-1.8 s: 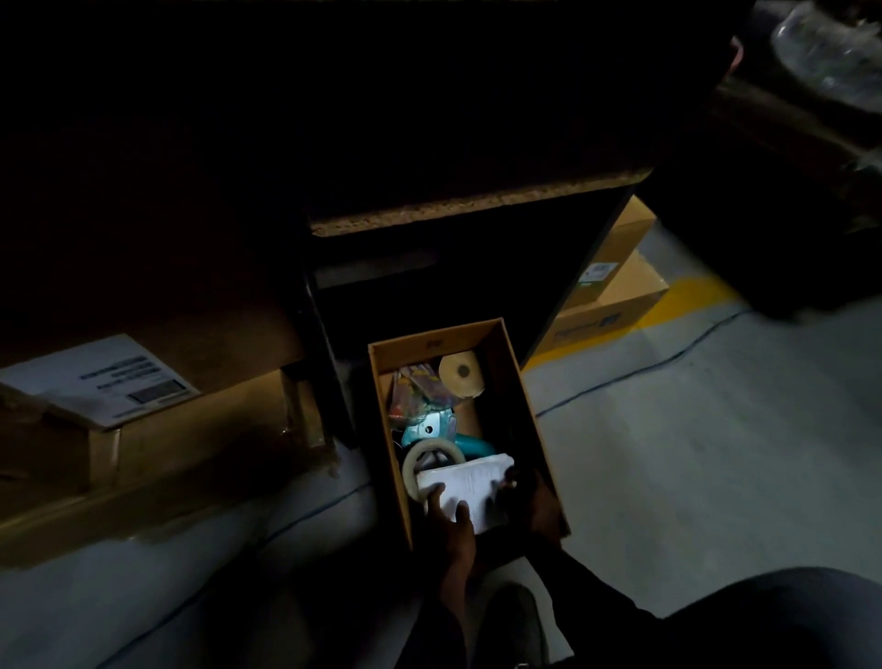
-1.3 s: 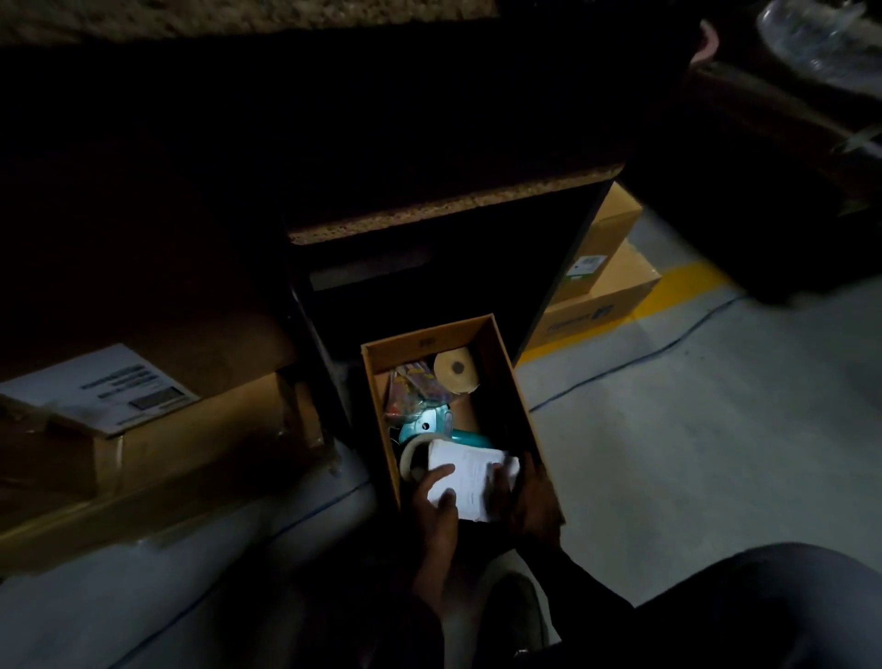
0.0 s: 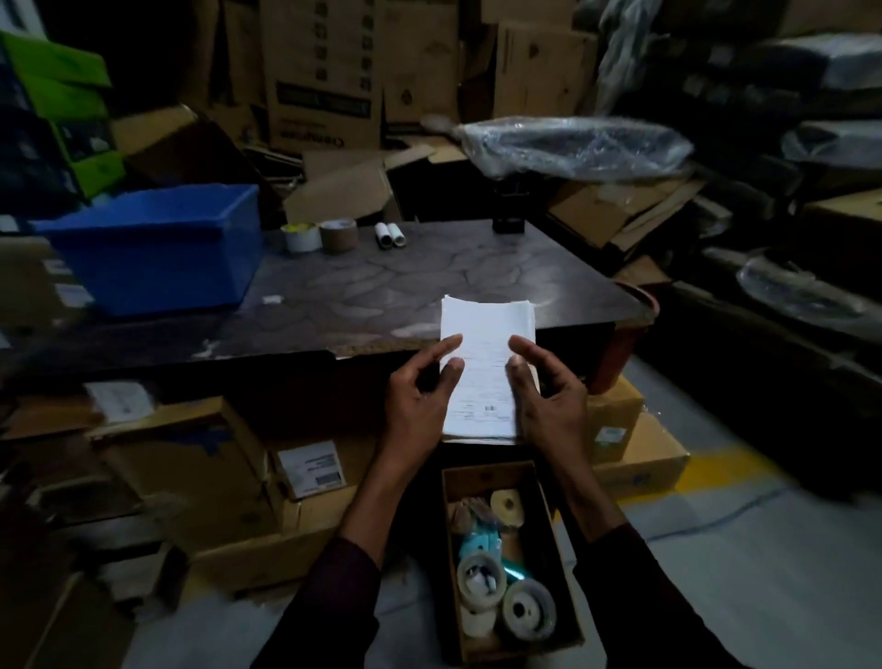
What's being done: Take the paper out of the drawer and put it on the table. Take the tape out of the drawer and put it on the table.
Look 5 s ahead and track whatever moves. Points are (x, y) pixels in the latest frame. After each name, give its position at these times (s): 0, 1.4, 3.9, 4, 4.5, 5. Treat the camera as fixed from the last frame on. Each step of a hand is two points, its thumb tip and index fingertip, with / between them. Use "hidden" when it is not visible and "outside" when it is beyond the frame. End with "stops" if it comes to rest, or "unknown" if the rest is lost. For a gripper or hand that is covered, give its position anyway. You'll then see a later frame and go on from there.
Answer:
stack of white paper slips: (485, 370) (297, 315) hidden hidden hidden hidden
left hand: (458, 363)/(459, 339) (274, 308)/(272, 302) (499, 546)/(494, 543) (499, 559)/(492, 542) (500, 599)/(494, 548) (497, 601)/(498, 551)
right hand: (514, 362)/(513, 343) (307, 306)/(315, 319) (534, 577)/(516, 606) (529, 589)/(520, 621) (523, 582)/(530, 607) (531, 622)/(537, 631)

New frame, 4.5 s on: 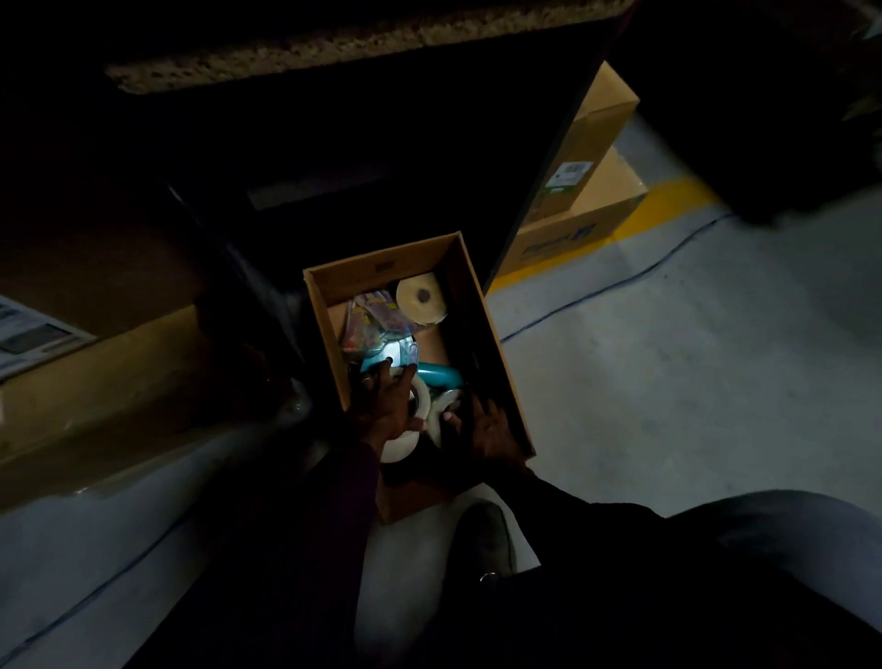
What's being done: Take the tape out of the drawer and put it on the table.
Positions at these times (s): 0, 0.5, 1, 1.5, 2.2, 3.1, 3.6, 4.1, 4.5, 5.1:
clear packing tape roll: (404, 404) (404, 404) (404, 404) (425, 350) (468, 356) hidden hidden hidden hidden hidden
clear packing tape roll: (451, 418) (452, 420) (452, 420) (444, 412) (622, 336) hidden hidden hidden hidden hidden
left hand: (425, 426)/(411, 363) (422, 432)/(416, 366) (413, 444)/(419, 373) (438, 388)/(451, 313) (551, 362)/(453, 84) unknown
right hand: (456, 402)/(461, 417) (465, 435)/(470, 434) (462, 432)/(473, 417) (431, 425)/(457, 394) (625, 342)/(638, 209) unknown

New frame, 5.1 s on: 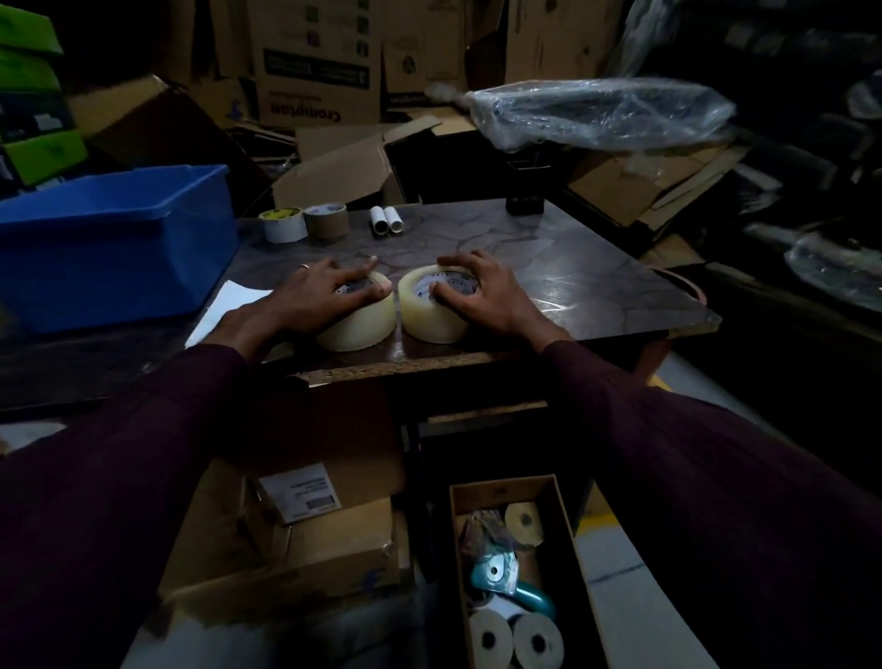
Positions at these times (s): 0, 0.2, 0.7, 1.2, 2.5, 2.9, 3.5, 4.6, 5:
clear packing tape roll: (354, 312) (352, 310) (339, 302) stops
white label tape roll: (489, 640) (489, 640) (489, 640) (489, 640) hidden hidden (514, 572) (637, 409) (593, 255)
white label tape roll: (537, 641) (537, 641) (537, 641) (537, 641) hidden hidden (545, 631) (725, 411) (732, 257)
left hand: (384, 284)/(377, 260) (385, 287)/(377, 263) (507, 481)/(506, 473) (514, 578)/(518, 589) unknown
right hand: (432, 288)/(442, 262) (435, 278)/(440, 264) (605, 429)/(597, 451) (566, 577)/(569, 599) unknown

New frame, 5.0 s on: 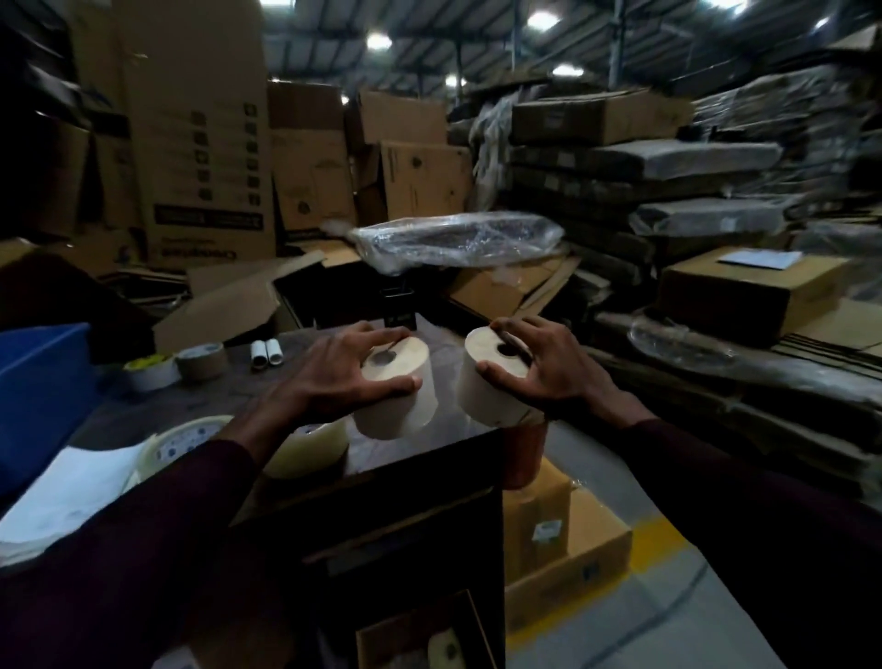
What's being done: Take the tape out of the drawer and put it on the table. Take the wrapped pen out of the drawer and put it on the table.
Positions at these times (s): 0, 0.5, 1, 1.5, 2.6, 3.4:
white label tape roll: (394, 388) (381, 405) (382, 406) (400, 401) (400, 396) (398, 392)
white label tape roll: (498, 375) (476, 385) (475, 386) (467, 378) (474, 379) (483, 374)
left hand: (418, 376)/(411, 326) (405, 391)/(409, 358) (406, 377)/(405, 356) (428, 374)/(417, 358) (428, 374)/(417, 354) (451, 660)/(444, 668)
right hand: (481, 362)/(490, 325) (458, 368)/(464, 348) (467, 339)/(461, 351) (471, 341)/(455, 345) (470, 340)/(462, 347) (541, 572)/(526, 610)

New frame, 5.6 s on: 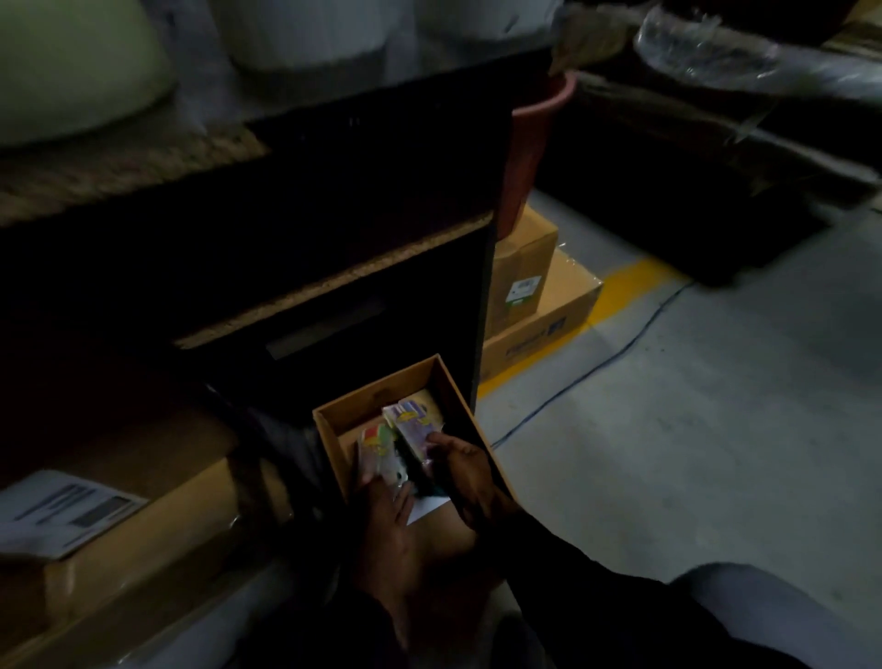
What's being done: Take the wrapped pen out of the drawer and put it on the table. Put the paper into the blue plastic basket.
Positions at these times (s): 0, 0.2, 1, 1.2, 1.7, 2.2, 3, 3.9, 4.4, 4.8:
wrapped pack of red and green pens: hidden (379, 447) (433, 370) (338, 265) hidden outside outside outside stops
wrapped pack of blue and purple pens: (415, 435) (448, 417) (725, 343) outside hidden outside outside outside stops
right hand: (436, 454)/(424, 450) (466, 444)/(460, 438) (770, 433)/(749, 390) outside unknown

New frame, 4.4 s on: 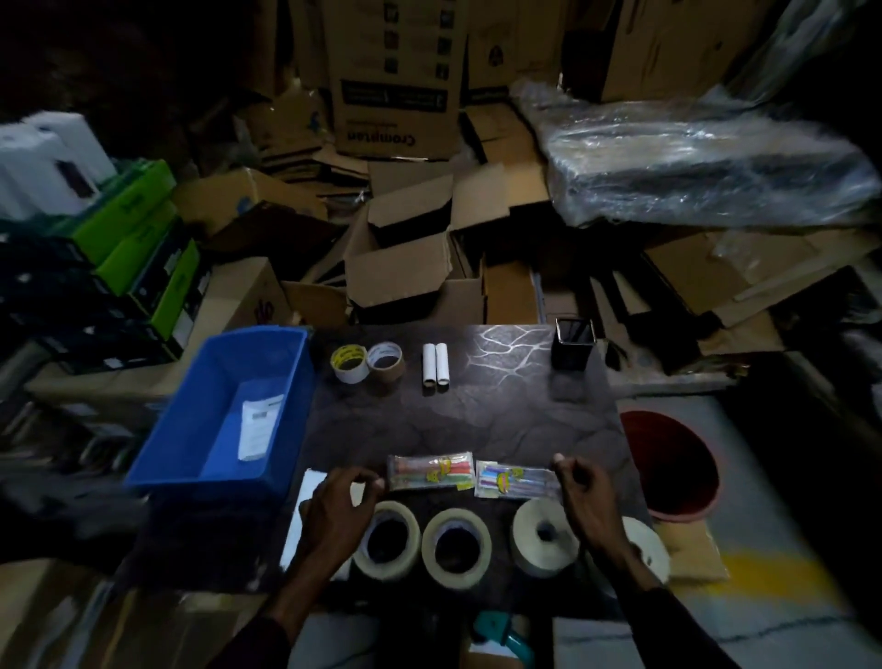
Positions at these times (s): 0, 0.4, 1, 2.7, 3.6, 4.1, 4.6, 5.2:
stack of white paper slips: (311, 513) (311, 513) (311, 513) (327, 522) (309, 479) (312, 400) (320, 376) (293, 361)
left hand: (381, 485)/(379, 486) (340, 549)/(338, 559) (288, 539)/(279, 535) (299, 536)/(310, 505) (281, 482)/(297, 451) (286, 416)/(288, 376) (284, 384)/(300, 362) (264, 368)/(277, 342)
right hand: (557, 459)/(554, 482) (537, 496)/(535, 495) (450, 500)/(445, 499) (342, 546)/(348, 524) (319, 481)/(318, 472) (330, 407)/(333, 394) (339, 326)/(356, 299) (297, 367)/(302, 343)

